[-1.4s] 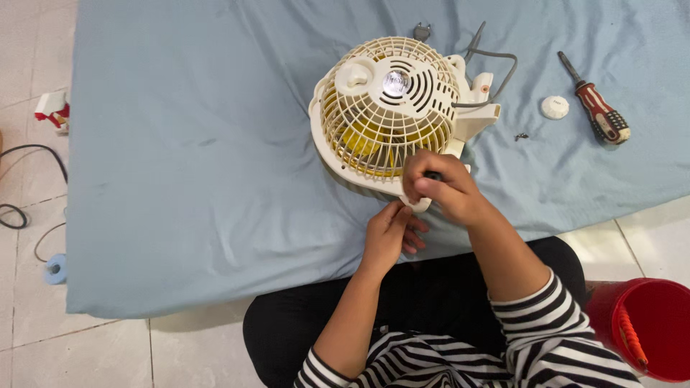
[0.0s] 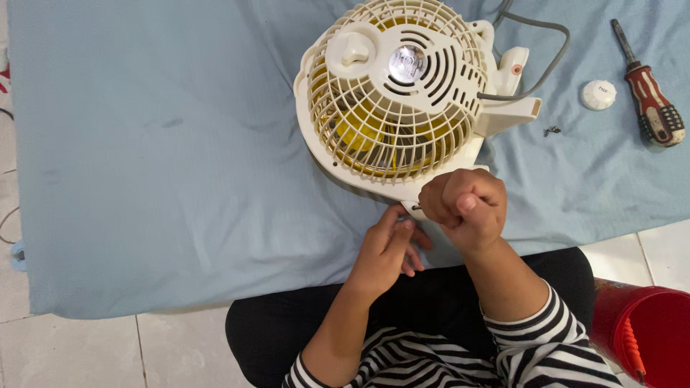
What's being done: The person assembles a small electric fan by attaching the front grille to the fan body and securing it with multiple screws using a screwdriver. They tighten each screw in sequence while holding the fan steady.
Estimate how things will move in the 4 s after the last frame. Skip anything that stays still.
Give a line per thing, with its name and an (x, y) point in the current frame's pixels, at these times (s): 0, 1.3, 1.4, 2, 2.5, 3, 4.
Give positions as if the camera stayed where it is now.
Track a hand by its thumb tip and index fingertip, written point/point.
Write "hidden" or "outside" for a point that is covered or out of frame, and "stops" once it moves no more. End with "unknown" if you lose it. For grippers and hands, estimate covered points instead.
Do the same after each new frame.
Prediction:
small white fan with yellow blades: (392, 97) (362, 135) (364, 136) (357, 155) (370, 138) (384, 121) (460, 133)
small black-handled screwdriver: (440, 205) (431, 213) (433, 213) (430, 204) (414, 213) (418, 211) (689, 135)
left hand: (409, 219)/(419, 217) (412, 213)/(422, 217) (414, 214)/(424, 215) (415, 216)/(428, 217) (413, 217)/(426, 219) (406, 217)/(418, 221) (396, 201)/(407, 200)
right hand: (464, 200)/(460, 215) (445, 189)/(438, 214) (449, 186)/(440, 212) (424, 195)/(431, 213) (414, 217)/(418, 230) (418, 201)/(422, 225) (652, 127)/(637, 122)

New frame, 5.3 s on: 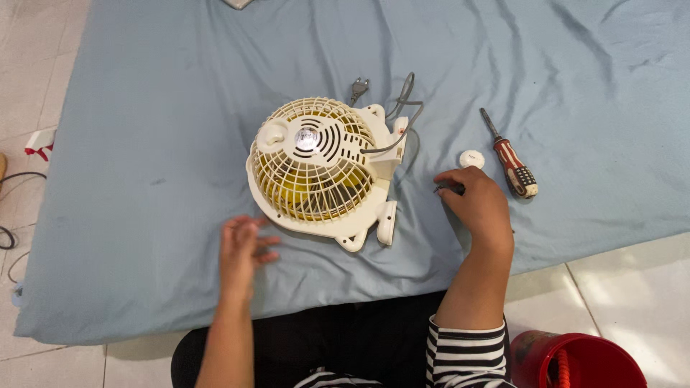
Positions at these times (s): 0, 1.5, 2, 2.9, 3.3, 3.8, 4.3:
small white fan with yellow blades: (315, 167) (315, 167) (315, 167) (296, 198) (293, 198) (289, 201) (290, 206)
small black-handled screwdriver: (455, 189) (460, 225) (418, 259) (425, 235) (420, 219) (418, 210) (426, 214)
left hand: (255, 221)/(252, 216) (408, 250)/(404, 233) (386, 269)/(387, 268) (262, 244)/(253, 226) (276, 266)/(261, 257) (239, 233)/(227, 218) (256, 258)/(237, 226)
right hand: (440, 193)/(438, 178) (422, 230)/(432, 212) (393, 266)/(381, 249) (405, 238)/(404, 227) (404, 216)/(403, 205) (404, 207)/(402, 193) (399, 209)/(403, 202)

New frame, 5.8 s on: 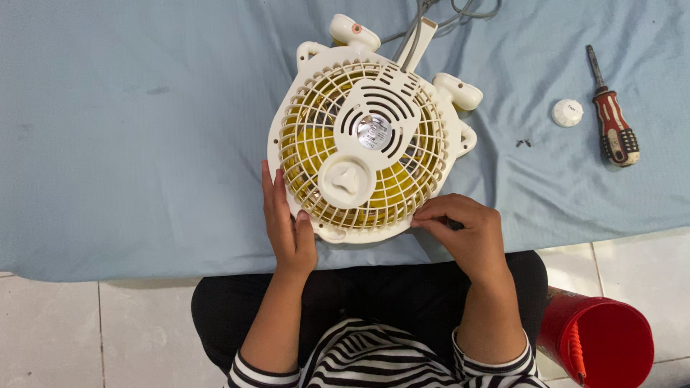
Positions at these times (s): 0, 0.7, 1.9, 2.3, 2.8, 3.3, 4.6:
small white fan with yellow blades: (362, 147) (367, 145) (363, 156) (364, 154) (364, 166) (386, 157) (386, 157)
small black-handled screwdriver: (454, 223) (477, 225) (509, 215) (557, 144) (546, 150) hidden hidden
left hand: (300, 207)/(277, 169) (301, 206)/(278, 168) (300, 210)/(276, 172) (302, 208)/(280, 171) (339, 241)/(294, 204) (447, 320)/(451, 266) (428, 328)/(440, 295)
right hand: (418, 221)/(418, 213) (439, 214)/(450, 208) (516, 208)/(517, 201) (541, 146)/(548, 122) (527, 146)/(533, 135) (387, 261)/(386, 252) (368, 279)/(359, 260)

